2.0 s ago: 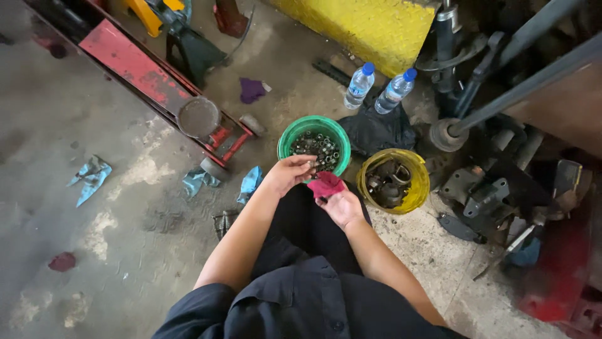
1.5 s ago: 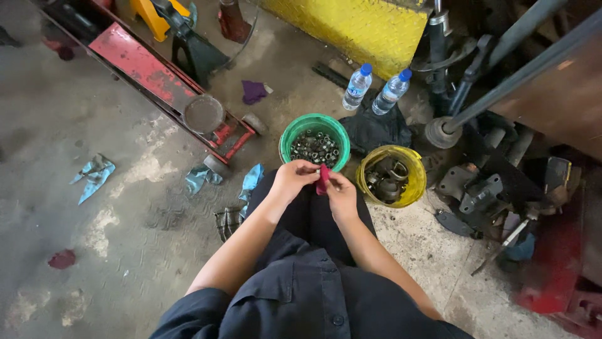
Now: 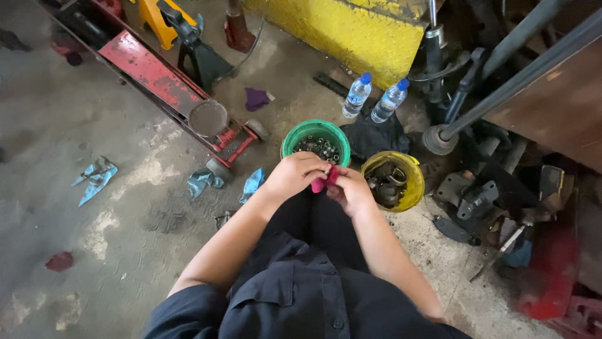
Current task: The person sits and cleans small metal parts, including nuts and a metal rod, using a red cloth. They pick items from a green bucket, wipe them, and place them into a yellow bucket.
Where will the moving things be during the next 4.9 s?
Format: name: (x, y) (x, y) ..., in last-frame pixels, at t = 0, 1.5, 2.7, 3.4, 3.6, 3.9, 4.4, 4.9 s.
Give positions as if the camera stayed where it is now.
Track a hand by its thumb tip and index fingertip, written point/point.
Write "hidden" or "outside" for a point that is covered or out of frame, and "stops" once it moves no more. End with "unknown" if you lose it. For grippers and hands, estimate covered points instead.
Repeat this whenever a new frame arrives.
red cloth: (325, 180) (331, 163) (338, 166) (336, 168) (335, 167) (334, 165) (335, 159) (336, 156)
small metal nut: (325, 175) (320, 162) (329, 167) (331, 170) (328, 165) (324, 164) (326, 162) (328, 157)
left hand: (322, 175)/(327, 168) (319, 168)/(323, 157) (326, 172)/(328, 161) (327, 175)/(328, 163) (324, 172)/(325, 161) (321, 171)/(323, 160) (324, 168)/(325, 157) (324, 162)/(327, 151)
right hand: (332, 176)/(327, 169) (329, 170)/(327, 166) (332, 173)/(335, 170) (337, 167)/(333, 162) (335, 168)/(332, 161) (330, 174)/(331, 168) (332, 166)/(329, 155) (330, 161)/(329, 149)

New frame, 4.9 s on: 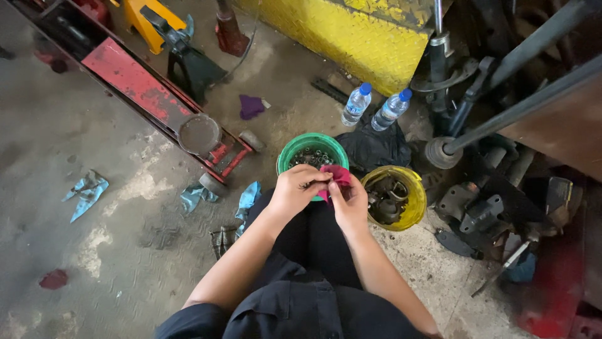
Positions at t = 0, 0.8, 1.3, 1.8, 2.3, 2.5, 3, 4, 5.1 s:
red cloth: (337, 177) (339, 168) (330, 182) (338, 178) (328, 182) (326, 184) (328, 203) stops
left hand: (325, 185)/(328, 174) (324, 176)/(324, 165) (318, 180)/(321, 179) (319, 180)/(321, 167) (319, 188)/(319, 171) (321, 191)/(320, 174) (315, 188)/(316, 176) (322, 170)/(322, 165) (321, 181)/(323, 175)
right hand: (331, 183)/(330, 170) (341, 171)/(335, 160) (333, 189)/(333, 178) (338, 186)/(342, 173) (333, 191)/(335, 189) (333, 193)/(334, 187) (339, 196)/(340, 191) (346, 201)/(339, 192) (347, 198)/(336, 189)

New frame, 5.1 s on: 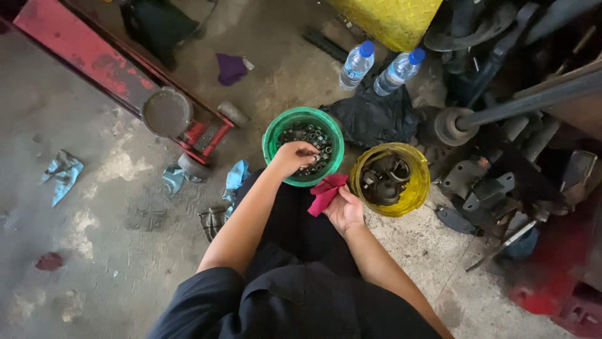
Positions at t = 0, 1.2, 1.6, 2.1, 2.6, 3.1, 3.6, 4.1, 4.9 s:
red cloth: (325, 193) (300, 167) (302, 168) (305, 158) (299, 171) (275, 170) (258, 142) (256, 140) (272, 159)
small metal nut: (316, 157) (295, 152) (296, 150) (292, 145) hidden hidden hidden hidden hidden
wire bucket handle: hidden hidden hidden hidden (260, 149) (266, 146) (270, 156) (262, 153) (260, 149)
left hand: (314, 161)/(317, 154) (295, 156)/(295, 151) (295, 155)/(296, 147) (290, 144)/(285, 132) (253, 153)/(253, 148) (262, 164)/(260, 154) (270, 162)/(269, 157) (258, 158)/(261, 155) (260, 166)/(256, 163)
right hand: (342, 187)/(331, 174) (302, 156)/(301, 151) (301, 155)/(300, 152) (312, 147)/(311, 144) (307, 161)/(304, 156) (282, 182)/(276, 177) (259, 139)/(259, 139) (264, 138)/(262, 137) (283, 157)/(285, 152)

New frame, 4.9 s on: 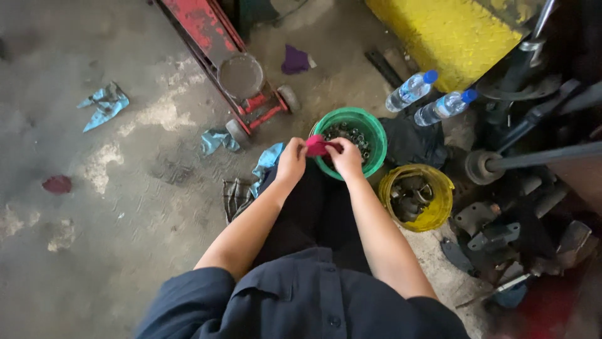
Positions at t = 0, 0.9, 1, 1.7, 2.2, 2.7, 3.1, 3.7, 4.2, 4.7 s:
red cloth: (317, 146) (321, 146) (320, 146) (317, 140) (323, 122) (316, 151) (317, 152) (323, 122) (316, 150) (318, 130)
left hand: (305, 148)/(303, 145) (298, 136)/(299, 127) (306, 142)/(303, 135) (316, 141)/(311, 141) (327, 116)/(321, 115) (316, 151)/(308, 151) (317, 153)/(310, 153) (324, 119)/(318, 117) (314, 151)/(307, 152) (315, 130)/(309, 129)
right hand: (327, 147)/(330, 143) (341, 137)/(352, 128) (336, 139)/(341, 133) (320, 142)/(323, 141) (329, 118)/(332, 122) (317, 152)/(324, 152) (320, 155)/(326, 155) (326, 120)/(329, 125) (317, 153)/(323, 153) (318, 134)/(324, 137)

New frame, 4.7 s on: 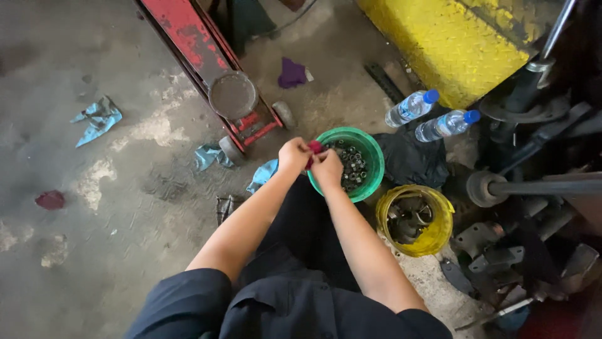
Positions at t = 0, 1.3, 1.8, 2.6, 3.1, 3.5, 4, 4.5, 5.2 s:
red cloth: (313, 152) (326, 198) (316, 224) (349, 210) (347, 209) (347, 205) (346, 201) (341, 196) (328, 172)
left hand: (311, 151)/(304, 149) (313, 220)/(317, 215) (312, 217)/(320, 211) (344, 224)/(341, 222) (342, 221)/(341, 218) (342, 225)/(340, 222) (341, 211)/(337, 205) (337, 206)/(339, 185) (326, 177)/(322, 173)
right hand: (313, 155)/(320, 158) (333, 190)/(332, 185) (320, 231)/(327, 215) (344, 213)/(357, 204) (345, 211)/(355, 207) (348, 211)/(355, 201) (345, 203)/(354, 199) (340, 201)/(336, 184) (328, 175)/(332, 176)

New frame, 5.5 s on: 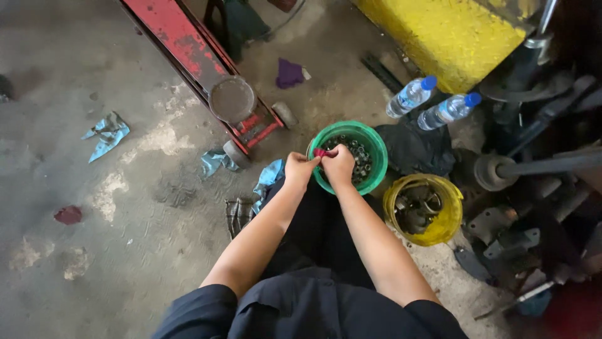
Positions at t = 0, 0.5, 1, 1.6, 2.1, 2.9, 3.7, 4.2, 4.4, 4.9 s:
red cloth: (323, 153) (324, 139) (323, 139) (328, 132) (325, 136) (317, 143) (325, 135) (317, 183) (311, 167) (307, 167)
left hand: (319, 158)/(308, 162) (305, 169)/(303, 168) (305, 171)/(303, 169) (307, 173)/(303, 170) (308, 174)/(304, 171) (308, 176)/(303, 172) (309, 174)/(305, 172) (304, 173)/(306, 173) (302, 172)/(305, 171) (298, 169)/(297, 165)
right hand: (324, 155)/(330, 155) (318, 140)/(329, 143) (320, 140)/(329, 141) (326, 129)/(334, 133) (323, 136)/(331, 136) (318, 144)/(323, 142) (326, 134)/(333, 131) (320, 186)/(325, 183) (309, 165)/(316, 166) (305, 165)/(311, 165)

